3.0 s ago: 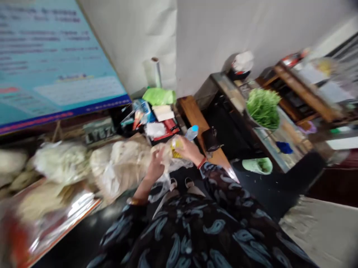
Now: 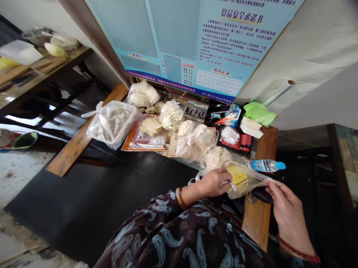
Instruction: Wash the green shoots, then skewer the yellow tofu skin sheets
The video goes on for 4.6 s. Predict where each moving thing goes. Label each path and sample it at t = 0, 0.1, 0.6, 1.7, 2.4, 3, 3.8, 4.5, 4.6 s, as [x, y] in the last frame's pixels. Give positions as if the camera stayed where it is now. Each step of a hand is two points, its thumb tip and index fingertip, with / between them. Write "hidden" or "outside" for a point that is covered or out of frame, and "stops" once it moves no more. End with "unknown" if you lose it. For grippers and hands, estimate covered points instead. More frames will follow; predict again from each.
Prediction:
clear plastic bag of yellow tofu skin sheets: [241, 180] [241, 179] [241, 178] [337, 264] hidden hidden hidden hidden hidden
left hand: [231, 185]/[231, 185] [230, 184]/[231, 185] [226, 179]/[228, 180] [293, 261]/[297, 214] unknown
right hand: [270, 183]/[268, 180] [270, 183]/[268, 180] [274, 183]/[272, 181] outside unknown

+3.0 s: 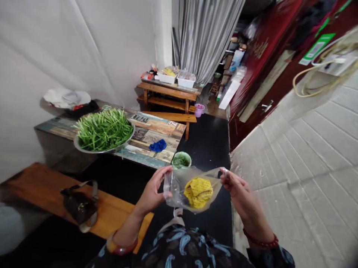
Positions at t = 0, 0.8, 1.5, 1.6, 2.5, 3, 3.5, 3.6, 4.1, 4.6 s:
clear plastic bag of yellow tofu skin sheets: [196, 191] [195, 116] [181, 108] [179, 105] [167, 107] [161, 113] [164, 116] [164, 116] [161, 112] [160, 116]
left hand: [172, 193]/[173, 166] [190, 123]/[181, 120] [178, 112]/[171, 111] [176, 110]/[169, 111] [176, 112]/[173, 113] [173, 111]/[170, 113] [175, 110]/[170, 113] [174, 110]/[170, 113] [170, 110]/[165, 111] [167, 112]/[168, 113]
right hand: [229, 173]/[222, 170] [200, 102]/[196, 105] [178, 93]/[175, 97] [173, 92]/[170, 96] [157, 95]/[155, 98] [165, 112]/[167, 112] [160, 118]/[163, 121] [161, 119]/[163, 122] [164, 114]/[166, 115] [163, 111]/[163, 113]

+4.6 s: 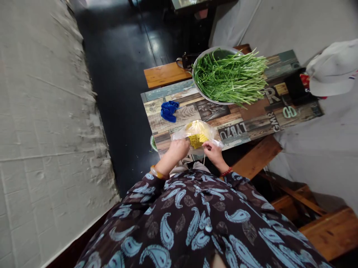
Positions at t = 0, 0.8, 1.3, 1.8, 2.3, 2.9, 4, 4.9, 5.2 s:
clear plastic bag of yellow tofu skin sheets: [197, 135] [196, 154] [196, 154] [196, 154] [196, 154] [196, 154] [198, 139] [197, 137] [196, 136]
yellow tofu skin sheet: hidden [194, 142] [186, 144] [189, 143] [186, 141] [197, 149] [196, 152] [194, 137] hidden
left hand: [190, 147]/[189, 148] [191, 140]/[191, 134] [183, 141]/[180, 133] [188, 140]/[182, 130] [185, 140]/[180, 128] [195, 161]/[189, 149] [186, 151]/[189, 146] [178, 142]/[182, 130] [180, 145]/[185, 133]
right hand: [205, 149]/[201, 147] [205, 167]/[204, 165] [201, 175]/[198, 168] [203, 175]/[200, 170] [201, 170]/[197, 166] [200, 165]/[199, 165] [211, 169]/[207, 167] [207, 157]/[204, 155] [184, 147]/[183, 149]

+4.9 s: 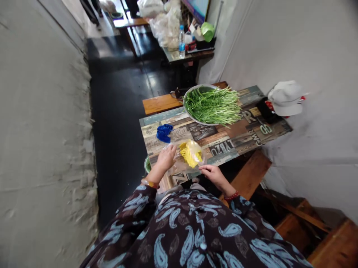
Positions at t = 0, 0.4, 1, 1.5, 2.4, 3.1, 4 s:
clear plastic bag of yellow tofu skin sheets: [190, 153] [190, 153] [183, 154] [183, 155] [196, 150] [197, 153] [198, 149]
left hand: [173, 160]/[177, 149] [176, 162]/[179, 151] [177, 172]/[183, 167] [176, 170]/[179, 165] [196, 167]/[195, 166] [186, 168]/[186, 167] [188, 154]/[182, 147]
right hand: [200, 172]/[197, 170] [179, 164]/[178, 166] [188, 160]/[190, 153] [194, 157]/[195, 151] unknown

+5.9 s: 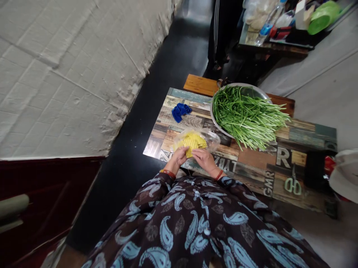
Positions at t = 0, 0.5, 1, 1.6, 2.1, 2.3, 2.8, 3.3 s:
clear plastic bag of yellow tofu skin sheets: [194, 141] [194, 141] [194, 141] [194, 141] [188, 146] [188, 145] [186, 143] [194, 146]
yellow tofu skin sheet: [191, 144] [195, 142] [186, 155] [196, 148] [196, 140] stops
left hand: [192, 144]/[194, 145] [192, 143]/[195, 139] [187, 156]/[186, 154] [194, 152]/[194, 148] [176, 144]/[172, 137] [179, 148]/[179, 141] [178, 157]/[180, 152] [176, 148]/[172, 138]
right hand: [194, 154]/[191, 153] [209, 145]/[205, 142] [198, 156]/[195, 153] [199, 145]/[198, 146] [202, 139]/[200, 136] [204, 143]/[200, 138] [195, 150]/[192, 144] [204, 147]/[209, 130]

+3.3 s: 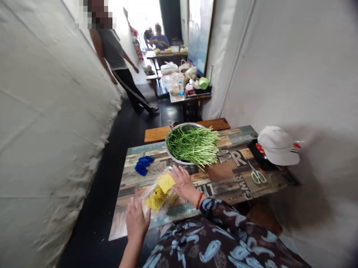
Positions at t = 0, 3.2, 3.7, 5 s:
bundle of bamboo skewers: hidden hidden [127, 91] [153, 169]
right hand: [170, 188]/[167, 171] [172, 184]/[166, 177] [180, 188]/[177, 186] [169, 174]/[170, 171]

